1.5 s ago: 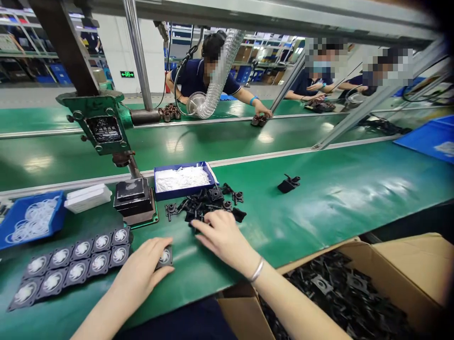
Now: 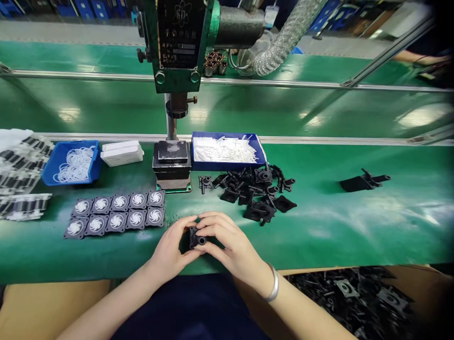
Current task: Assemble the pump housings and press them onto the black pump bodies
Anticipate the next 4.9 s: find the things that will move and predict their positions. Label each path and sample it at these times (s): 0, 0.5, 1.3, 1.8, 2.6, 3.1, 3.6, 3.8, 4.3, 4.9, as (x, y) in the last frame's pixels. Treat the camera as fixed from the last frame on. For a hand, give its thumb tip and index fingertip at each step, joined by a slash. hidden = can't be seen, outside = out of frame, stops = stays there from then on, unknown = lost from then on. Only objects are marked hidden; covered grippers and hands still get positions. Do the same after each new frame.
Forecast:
black pump body with white top: (193, 241) (191, 242) (158, 137) (158, 134) (222, 198) (364, 189) (424, 163) (435, 160) hidden hidden
black pump housing: (199, 239) (197, 242) (155, 122) (157, 120) (241, 194) (383, 184) (451, 158) outside hidden hidden
black pump body with white top: (155, 216) (155, 216) (155, 216) (155, 216) hidden hidden hidden hidden hidden (169, 232)
black pump housing: hidden hidden hidden hidden hidden hidden hidden hidden (302, 201) (214, 229)
left hand: (201, 247)/(196, 219) (202, 249)/(195, 219) (177, 145)/(165, 129) (178, 143)/(168, 128) (214, 185)/(208, 163) (249, 235)/(260, 221) (247, 236)/(258, 228) (246, 236)/(259, 228) (185, 233)/(173, 201) (174, 240)/(177, 212)

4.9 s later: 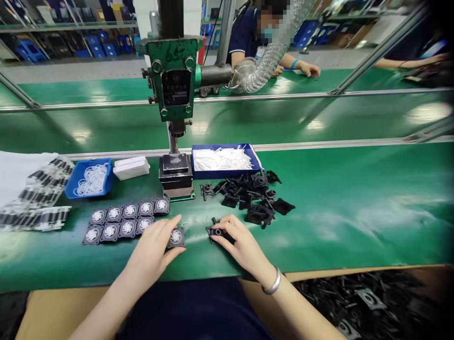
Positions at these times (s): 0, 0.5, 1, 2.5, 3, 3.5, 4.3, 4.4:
press lever with red knob: (226, 28) (226, 28) hidden hidden hidden outside stops
black pump body with white top: (176, 237) (195, 242) (186, 241) (165, 150) (163, 156) (225, 195) (397, 184) (397, 184)
black pump housing: (217, 232) (210, 228) (191, 238) (168, 143) (166, 147) (234, 193) (414, 177) (414, 177)
black pump body with white top: (162, 206) (162, 206) (162, 206) (162, 206) (162, 206) (162, 206) (195, 229) (198, 230)
left hand: (180, 243)/(182, 216) (200, 253)/(191, 222) (199, 251)/(192, 224) (181, 156)/(173, 146) (181, 162)/(173, 150) (218, 211)/(214, 189) (198, 234)/(200, 216) (202, 238)/(202, 217)
right hand: (215, 235)/(213, 228) (207, 234)/(213, 231) (191, 248)/(193, 240) unknown

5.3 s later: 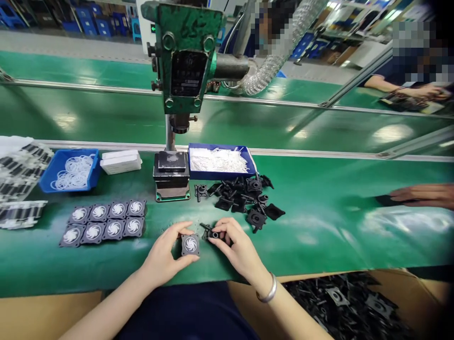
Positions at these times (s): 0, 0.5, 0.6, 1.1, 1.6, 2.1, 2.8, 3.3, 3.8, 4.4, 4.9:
press lever with red knob: (245, 24) (245, 24) (245, 24) (245, 24) (245, 24) (245, 24) outside outside stops
black pump body with white top: (190, 246) (190, 244) (190, 244) (185, 245) (185, 244) (166, 155) (171, 150) (173, 173) (265, 180) (341, 192) (341, 192)
black pump housing: (214, 234) (214, 226) (212, 225) (191, 243) (191, 242) (167, 145) (173, 141) (179, 165) (278, 179) (356, 188) (356, 188)
black pump body with white top: (133, 227) (133, 227) (133, 227) (133, 227) (133, 227) (133, 227) (133, 227) (133, 227) (133, 227) (134, 226) (170, 243)
black pump housing: hidden hidden hidden hidden hidden hidden hidden hidden hidden (256, 217) (230, 234)
left hand: (194, 255)/(190, 224) (194, 255)/(190, 224) (194, 255)/(190, 224) (193, 251)/(190, 223) (191, 256)/(189, 227) (174, 157)/(166, 142) (179, 156)/(172, 143) (183, 175)/(174, 157) (203, 216)/(197, 187) (135, 229)/(140, 206) (174, 251)/(172, 223)
right hand: (211, 237)/(212, 234) (212, 229)/(217, 225) (211, 229)/(216, 225) (187, 251)/(189, 241) (185, 255)/(188, 246) unknown

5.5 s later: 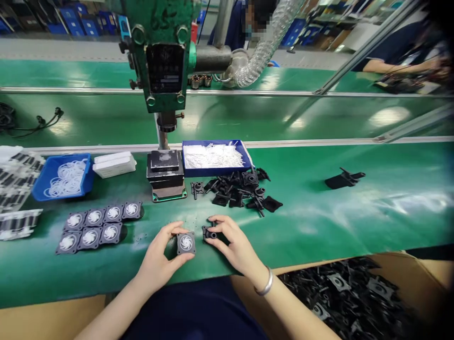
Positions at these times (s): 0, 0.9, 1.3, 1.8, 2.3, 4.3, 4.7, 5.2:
press lever with red knob: (223, 21) (223, 21) (223, 21) (223, 21) outside outside stops
black pump body with white top: (186, 244) (183, 247) (184, 244) (166, 160) (171, 152) (351, 170) stops
black pump housing: (211, 233) (189, 245) (189, 242) (168, 151) (172, 145) (367, 167) stops
black pump body with white top: (132, 211) (132, 211) (132, 211) (132, 211) (132, 211) (132, 211) (132, 211) (148, 219)
black pump housing: hidden hidden hidden hidden hidden hidden (267, 171) (292, 172)
left hand: (188, 252)/(181, 224) (189, 252)/(183, 228) (186, 255)/(181, 227) (165, 165)/(158, 148) (170, 154)/(161, 142) (230, 231)/(236, 226) (219, 242)/(235, 231) (148, 224)/(158, 208)
right hand: (210, 237)/(210, 233) (180, 253)/(180, 243) (180, 254)/(180, 245) unknown

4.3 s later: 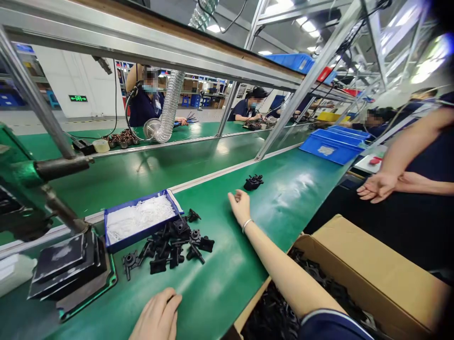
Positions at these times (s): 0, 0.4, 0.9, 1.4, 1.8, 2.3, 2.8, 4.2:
black pump housing: hidden (188, 222) (201, 220) outside outside outside hidden hidden
left hand: (171, 311)/(179, 297) outside/(167, 315) outside outside/(109, 337) outside/(107, 335) outside/(106, 337) outside (52, 266)/(42, 250)
right hand: (229, 193)/(232, 188) (195, 224)/(191, 223) (202, 214)/(206, 212) (137, 339)/(135, 332) outside outside outside unknown

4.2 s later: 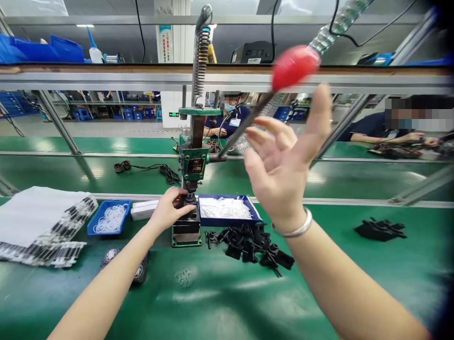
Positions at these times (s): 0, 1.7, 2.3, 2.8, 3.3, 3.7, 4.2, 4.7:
black pump body with white top: (187, 204) (380, 216) (379, 209) hidden hidden hidden hidden hidden
black pump housing: (189, 197) (395, 214) (390, 206) hidden hidden hidden hidden hidden
black pump body with white top: (140, 272) hidden hidden hidden (147, 281) (200, 301) (195, 302) (195, 300)
black pump housing: hidden hidden (294, 258) (263, 267) (220, 279) (221, 273) (200, 291) (200, 290)

